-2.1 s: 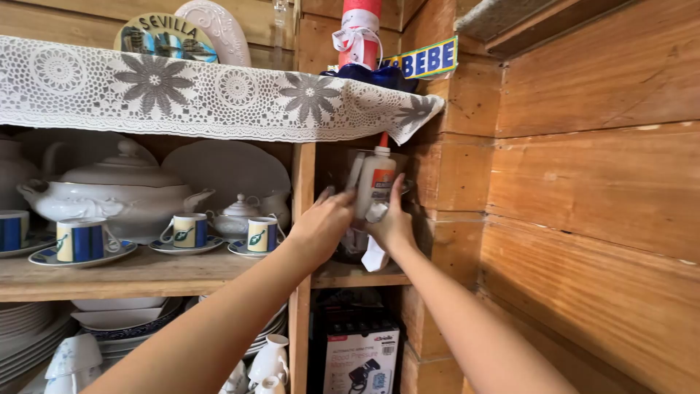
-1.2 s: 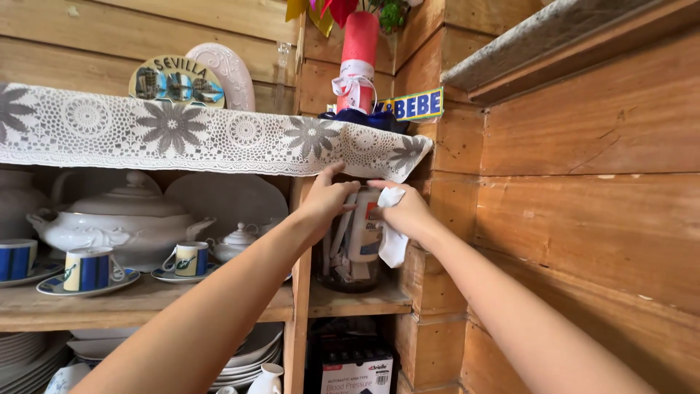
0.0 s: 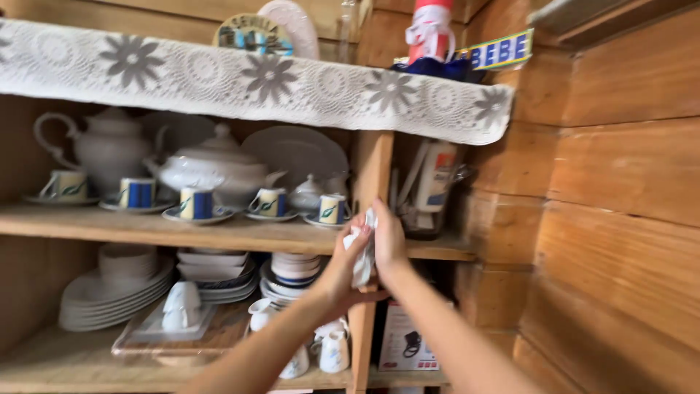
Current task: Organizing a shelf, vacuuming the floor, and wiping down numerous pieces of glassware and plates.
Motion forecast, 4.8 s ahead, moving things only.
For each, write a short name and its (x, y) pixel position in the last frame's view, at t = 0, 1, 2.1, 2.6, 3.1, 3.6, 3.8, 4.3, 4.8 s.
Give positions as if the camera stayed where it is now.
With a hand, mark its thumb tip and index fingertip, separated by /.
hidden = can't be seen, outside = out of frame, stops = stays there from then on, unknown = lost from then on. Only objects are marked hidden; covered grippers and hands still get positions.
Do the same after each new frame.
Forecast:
white paper tissue: (363, 250) outside outside outside outside outside (104, 321) outside hidden
left hand: (365, 230)/(359, 226) outside outside outside outside (165, 368)/(181, 385) (40, 267)/(72, 284) unknown
right hand: (377, 200)/(364, 225) outside outside outside outside (179, 376)/(169, 382) (59, 275)/(33, 320) unknown

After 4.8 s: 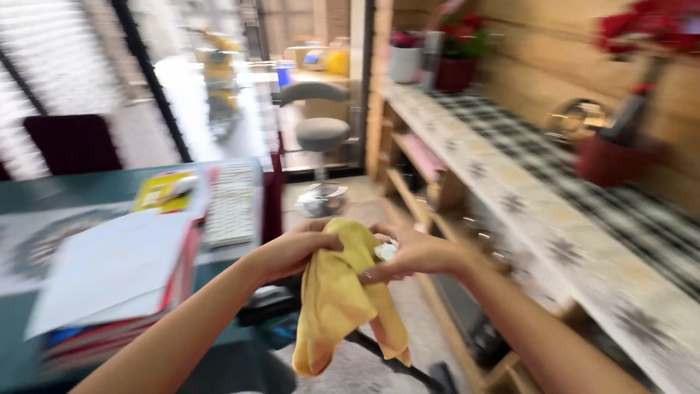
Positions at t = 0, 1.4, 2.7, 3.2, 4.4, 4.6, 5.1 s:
white paper tissue: (385, 251) (569, 338) (669, 287) (469, 251) (278, 256) (256, 272) (245, 305)
yellow cleaning cloth: (341, 290) (541, 329) outside outside stops
gray and teal stick vacuum cleaner: (279, 306) (279, 306) (279, 306) (279, 306) (279, 306) (292, 301) (298, 343)
left hand: (343, 247)/(362, 236) (507, 280)/(499, 292) (594, 279)/(594, 289) (483, 243)/(470, 247) (290, 232)/(293, 247) (277, 248)/(272, 271) (270, 288)/(260, 309)
right hand: (365, 277)/(362, 241) (533, 322)/(531, 316) (651, 264)/(651, 268) (501, 220)/(467, 233) (310, 309)/(316, 314) (298, 296)/(311, 304) (324, 316)/(327, 328)

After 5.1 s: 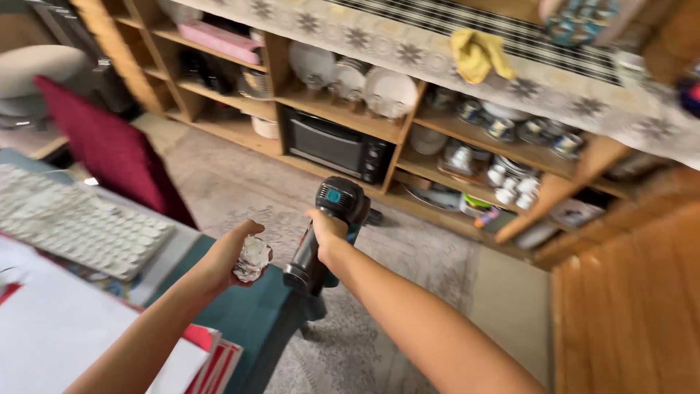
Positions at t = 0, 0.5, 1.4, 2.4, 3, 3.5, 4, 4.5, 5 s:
white paper tissue: (252, 258) (354, 256) (453, 310) (443, 288) (499, 338) (486, 304) (483, 287) (496, 284) (494, 285)
gray and teal stick vacuum cleaner: (328, 230) (462, 296) outside (514, 342) outside (568, 373) (576, 348) (588, 370) (590, 374)
left hand: (258, 226)/(266, 248) (369, 229)/(369, 252) (476, 291)/(470, 314) (464, 269)/(460, 288) (527, 319)/(520, 341) (509, 289)/(500, 313) (504, 272)/(498, 290) (519, 271)/(507, 294) (518, 272)/(513, 289)
right hand: (303, 212)/(311, 219) (461, 287)/(463, 292) (525, 388)/outside (501, 342)/(499, 350) outside (548, 373)/(545, 380) (558, 356)/(562, 368) (571, 379)/(573, 388) (569, 380)/(571, 391)

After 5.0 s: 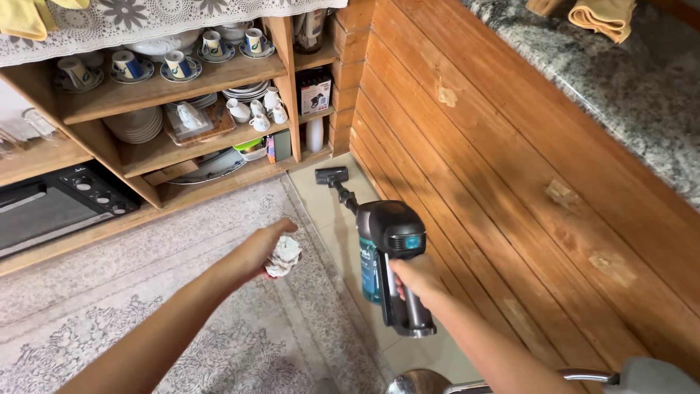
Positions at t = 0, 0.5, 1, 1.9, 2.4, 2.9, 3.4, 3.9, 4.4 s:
white paper tissue: (282, 255) (283, 257) (278, 255) (249, 262) (250, 257) (242, 271) (226, 277) (216, 303) (217, 317)
gray and teal stick vacuum cleaner: (392, 258) (393, 245) (385, 272) (362, 251) (367, 265) (334, 285) (310, 272) (303, 300) (301, 288)
left hand: (291, 227)/(302, 241) (292, 228)/(301, 246) (288, 226)/(296, 249) (260, 231)/(267, 257) (257, 229)/(265, 254) (247, 240)/(256, 266) (231, 248)/(243, 262) (217, 272)/(234, 278) (219, 280)/(234, 294)
right hand: (389, 267)/(394, 275) (391, 250)/(395, 258) (381, 284)/(386, 291) (363, 262)/(367, 271) (374, 281)/(374, 281) (336, 304)/(339, 307) (312, 294)/(311, 294) (300, 317)/(301, 321) (302, 296)/(310, 305)

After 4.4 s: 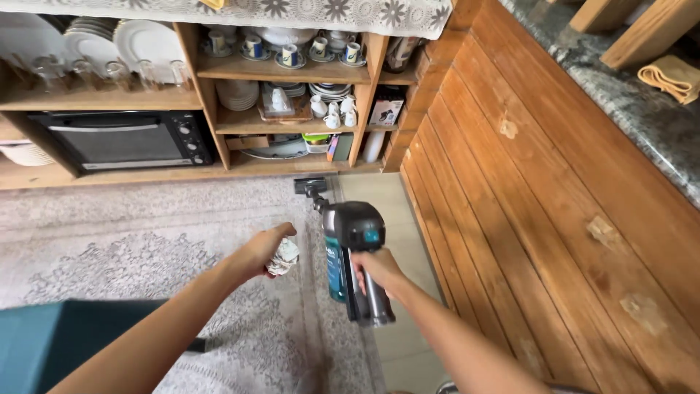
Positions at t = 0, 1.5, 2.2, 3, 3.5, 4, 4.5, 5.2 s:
white paper tissue: (282, 256) (277, 261) (257, 264) (237, 267) (242, 294) (224, 287) (231, 284) (217, 285)
gray and teal stick vacuum cleaner: (354, 254) (353, 288) (316, 259) (320, 279) (324, 297) (303, 271) (306, 303) (297, 278)
left hand: (292, 226)/(298, 243) (286, 233)/(293, 249) (260, 237)/(271, 246) (242, 237)/(253, 245) (247, 267)/(259, 275) (227, 256)/(236, 269) (233, 254)/(242, 265) (215, 252)/(229, 260)
right hand: (353, 261)/(359, 270) (349, 297)/(356, 305) (312, 268)/(318, 275) (316, 286)/(328, 296) (329, 314)/(324, 310) (301, 277)/(311, 286) (308, 321)/(303, 315) (313, 294)/(303, 289)

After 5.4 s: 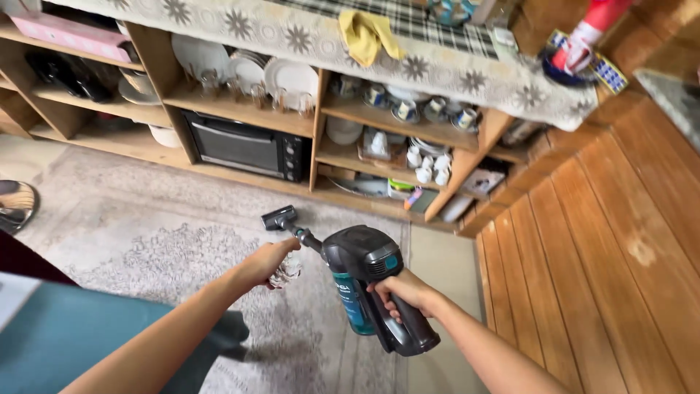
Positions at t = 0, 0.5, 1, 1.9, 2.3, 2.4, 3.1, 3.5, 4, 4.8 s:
white paper tissue: (285, 271) (277, 238) (257, 209) (190, 167) (174, 139) (167, 138) (66, 113) outside outside outside
gray and teal stick vacuum cleaner: (370, 281) (362, 227) (354, 179) (270, 130) (219, 102) (209, 97) (127, 80) (46, 52) outside outside
left hand: (295, 241)/(296, 251) (280, 200)/(283, 209) (255, 174)/(261, 186) (182, 141)/(194, 162) (156, 117)/(168, 126) (151, 116)/(164, 126) (46, 90)/(62, 99) outside outside outside
right hand: (381, 296)/(372, 291) (365, 234)/(362, 236) (361, 183)/(350, 186) (278, 134)/(271, 138) (224, 103)/(219, 110) (213, 100)/(209, 108) (126, 81)/(127, 88) (16, 48)/(32, 51) outside outside

